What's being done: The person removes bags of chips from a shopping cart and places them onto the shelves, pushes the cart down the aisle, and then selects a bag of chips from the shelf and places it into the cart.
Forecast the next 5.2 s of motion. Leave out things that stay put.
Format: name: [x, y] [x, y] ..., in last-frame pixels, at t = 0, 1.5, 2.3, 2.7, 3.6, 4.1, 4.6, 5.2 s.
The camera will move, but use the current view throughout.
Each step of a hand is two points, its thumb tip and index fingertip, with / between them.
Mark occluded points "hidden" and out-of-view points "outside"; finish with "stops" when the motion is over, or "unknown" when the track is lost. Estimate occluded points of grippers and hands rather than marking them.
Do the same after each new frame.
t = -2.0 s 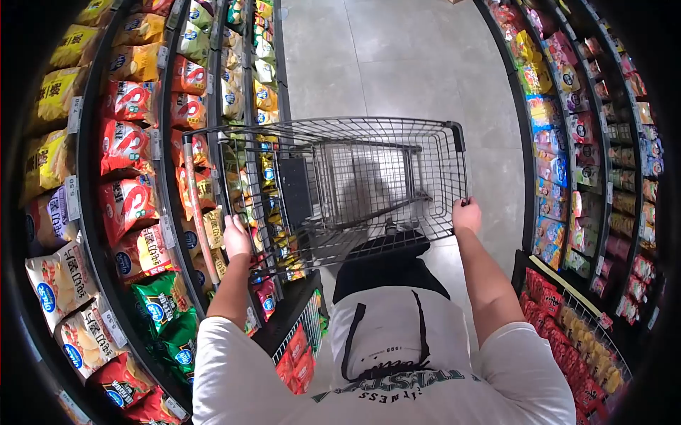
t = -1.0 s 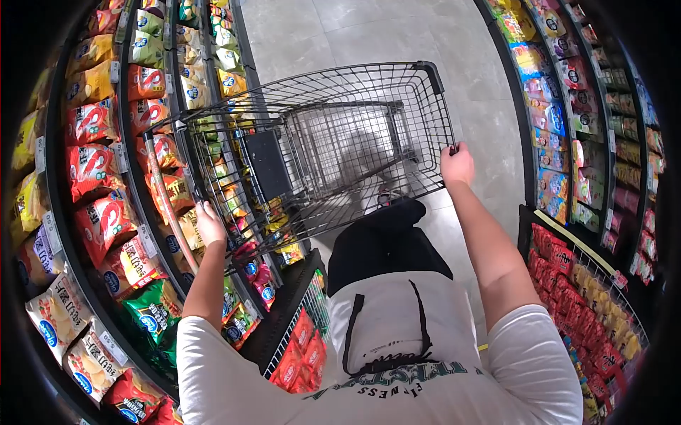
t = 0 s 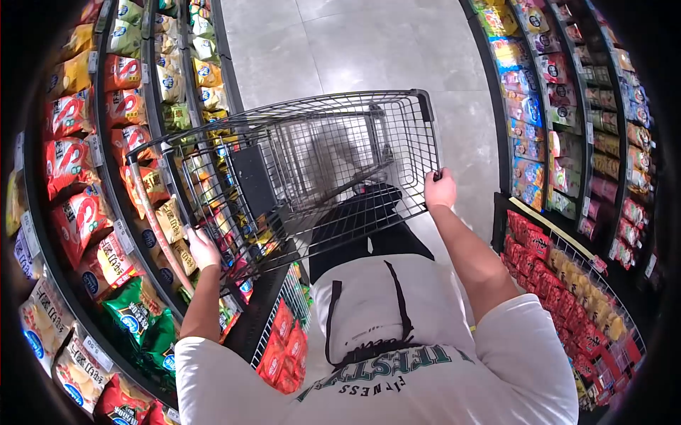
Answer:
black wire shopping cart: [311, 175] [336, 172] [318, 170] [318, 171] [294, 172] [289, 173] [287, 165] [289, 129]
left hand: [197, 229]/[195, 228] [226, 220]/[226, 222] [216, 219]/[216, 221] [212, 217]/[212, 218] [196, 223]/[195, 225] [196, 224]/[193, 223] [193, 219]/[189, 218] [178, 184]/[177, 186]
right hand: [432, 172]/[437, 177] [463, 184]/[466, 189] [453, 170]/[458, 174] [450, 169]/[455, 174] [430, 167]/[435, 171] [430, 169]/[436, 174] [426, 159]/[432, 164] [419, 123]/[428, 128]

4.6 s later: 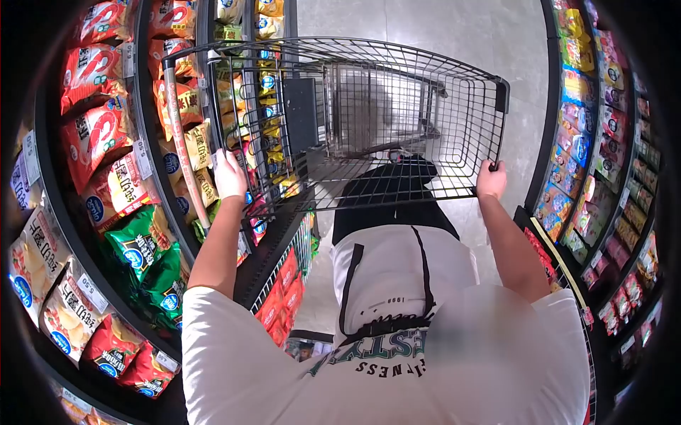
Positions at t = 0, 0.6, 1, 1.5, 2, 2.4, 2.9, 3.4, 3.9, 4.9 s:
black wire shopping cart: [353, 119] [369, 84] [369, 61] [375, 54] [377, 93] [386, 113] [391, 119] [386, 102] [380, 92] [365, 84]
left hand: [229, 151]/[224, 149] [221, 109]/[218, 112] [217, 74]/[211, 81] [215, 55]/[206, 61] [222, 104]/[217, 108] [236, 102]/[228, 104] [242, 96]/[233, 97] [234, 89]/[227, 94] [240, 83]/[230, 89] [226, 67]/[219, 74]
right hand: [487, 161]/[489, 166] [494, 125]/[499, 133] [497, 96]/[502, 102] [498, 77]/[513, 73] [497, 125]/[505, 120] [490, 175]/[497, 172] [483, 186]/[490, 184] [495, 158]/[501, 155] [505, 138]/[511, 135] [504, 72]/[512, 68]

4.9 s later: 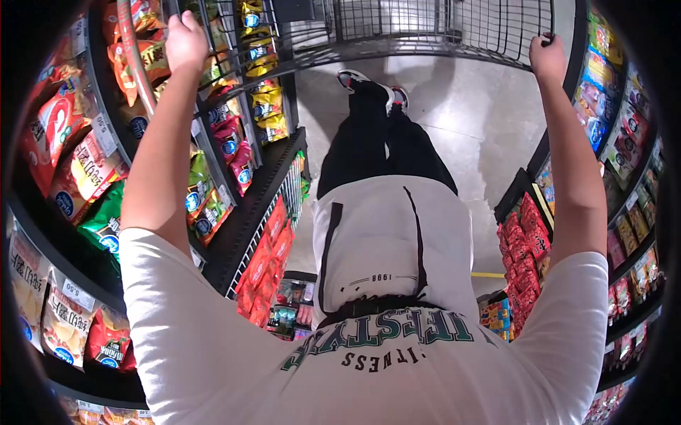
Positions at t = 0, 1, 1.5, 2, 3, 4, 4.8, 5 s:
black wire shopping cart: [367, 21] hidden hidden hidden [342, 8] outside outside outside

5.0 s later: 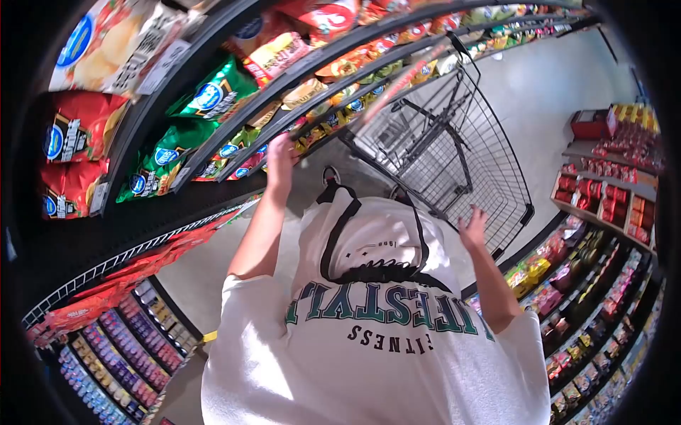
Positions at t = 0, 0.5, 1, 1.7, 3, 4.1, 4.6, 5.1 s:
black wire shopping cart: [445, 149] [445, 149] [447, 144] [457, 161] [457, 161] [457, 161] [457, 161] [450, 165]
light green chip bag: [236, 145] [236, 143] [244, 145] [282, 176] [496, 201] [438, 158] stops
left hand: [289, 140]/[289, 136] [219, 155]/[213, 153] [231, 158]/[222, 156] [242, 185]/[247, 184] [318, 263]/[312, 258] [323, 265]/[323, 266] [294, 249]/[291, 240] [230, 190]/[198, 198]
right hand: [462, 219]/[474, 206] [416, 202]/[420, 189] [417, 206]/[420, 190] [404, 188]/[405, 165] [496, 201]/[508, 199] [440, 184]/[446, 183] [439, 199]/[440, 197] [460, 201]/[459, 199]

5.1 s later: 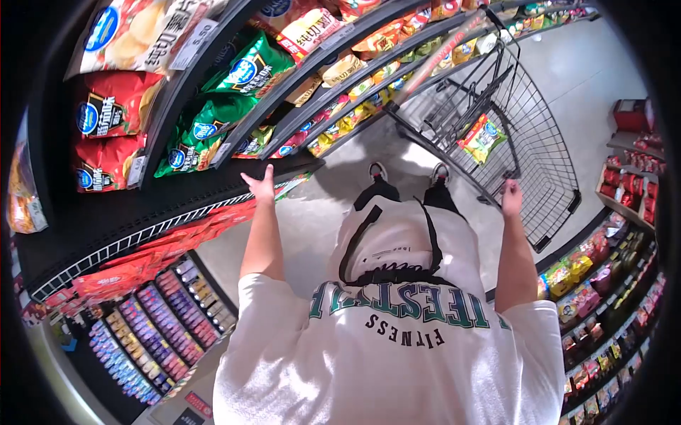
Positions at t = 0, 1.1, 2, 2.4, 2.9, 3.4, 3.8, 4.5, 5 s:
black wire shopping cart: [495, 143] [487, 137] [459, 146] stops
light green chip bag: [253, 142] [254, 146] [271, 163] [289, 161] [306, 155] [305, 156] [305, 158] [287, 166] [293, 164]
left hand: [271, 165]/[240, 174] [246, 155]/[229, 145] [252, 179]/[240, 156] [250, 176]/[241, 143] [266, 168]/[259, 134] [269, 168]/[262, 129] [264, 176]/[262, 131] [231, 150]/[241, 130] [229, 150]/[240, 138]
right hand: [506, 182]/[505, 180] [470, 194]/[490, 186] [372, 185]/[384, 165] [296, 199]/[302, 143] [313, 193]/[331, 140] [313, 197]/[324, 153] [309, 195]/[321, 157] [331, 170]/[332, 162] [343, 160]/[344, 158]

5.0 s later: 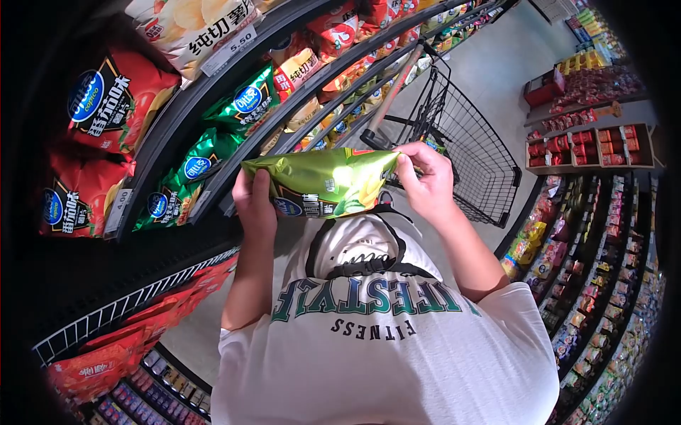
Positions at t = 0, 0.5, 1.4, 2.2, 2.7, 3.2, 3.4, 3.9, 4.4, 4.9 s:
light green chip bag: [321, 183] [318, 182] [332, 190] [335, 202] [353, 196] [418, 163] [435, 149] [470, 134] [472, 122] [465, 154]
left hand: [259, 170]/[264, 160] [252, 170]/[255, 158] [270, 174]/[276, 169] [279, 185]/[291, 175] [302, 174]/[315, 167] [385, 141]/[392, 137] [413, 116]/[419, 122] [444, 92]/[447, 106] [438, 104]/[428, 96] [355, 186]/[357, 186]
right hand: [398, 156]/[394, 156] [398, 151]/[394, 153] [380, 191]/[380, 141] [371, 209]/[365, 178] [396, 189]/[383, 174] [444, 182]/[439, 135] [453, 182]/[446, 126] [489, 162]/[483, 125] [493, 148]/[484, 121] [466, 162]/[468, 162]

